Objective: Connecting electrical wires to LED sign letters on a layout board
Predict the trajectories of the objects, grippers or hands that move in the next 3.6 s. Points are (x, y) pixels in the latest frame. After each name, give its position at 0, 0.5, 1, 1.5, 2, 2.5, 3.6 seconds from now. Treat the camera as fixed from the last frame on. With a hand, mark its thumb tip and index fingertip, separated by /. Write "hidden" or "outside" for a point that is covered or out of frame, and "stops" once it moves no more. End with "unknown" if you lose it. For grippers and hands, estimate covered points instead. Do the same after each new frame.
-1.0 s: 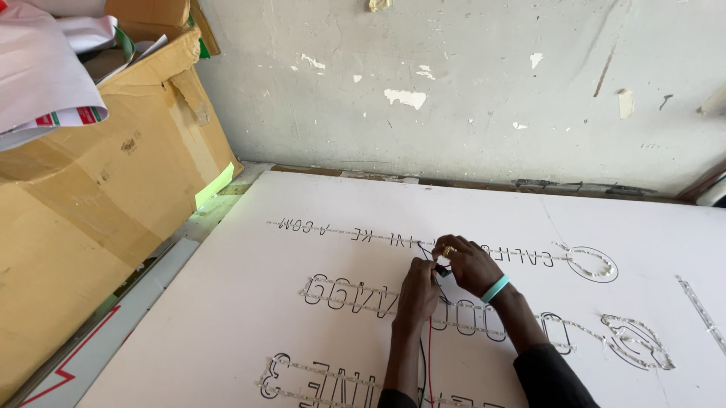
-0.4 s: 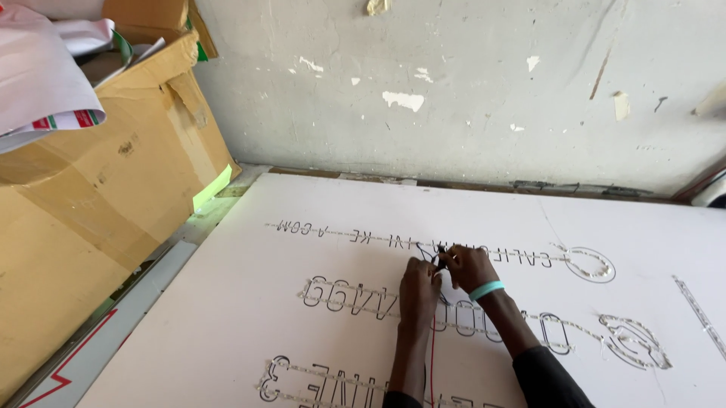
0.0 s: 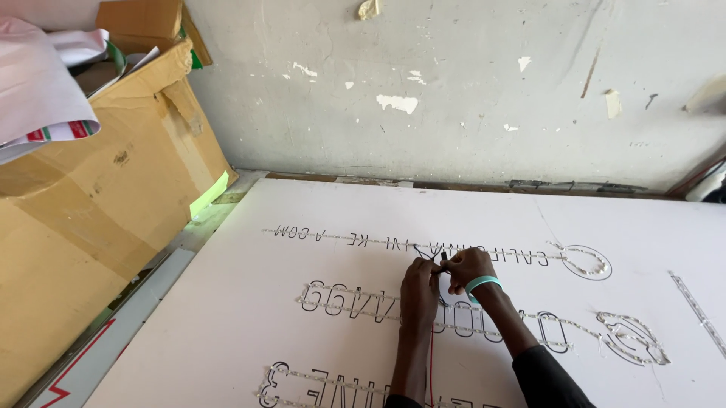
piece of black electrical tape: (444, 260) (439, 266) (442, 275) (443, 270) (442, 269) (446, 274) (437, 270)
left hand: (435, 275)/(440, 268) (433, 291)/(438, 277) (429, 284)/(438, 274) (432, 279)/(437, 275) (438, 275)/(444, 271) (432, 282)/(444, 274) (433, 272)/(433, 256)
right hand: (435, 264)/(443, 277) (444, 276)/(440, 264) (444, 275)/(444, 271) (438, 269)/(446, 274) (442, 268)/(450, 271) (459, 272)/(450, 264) (441, 268)/(445, 269)

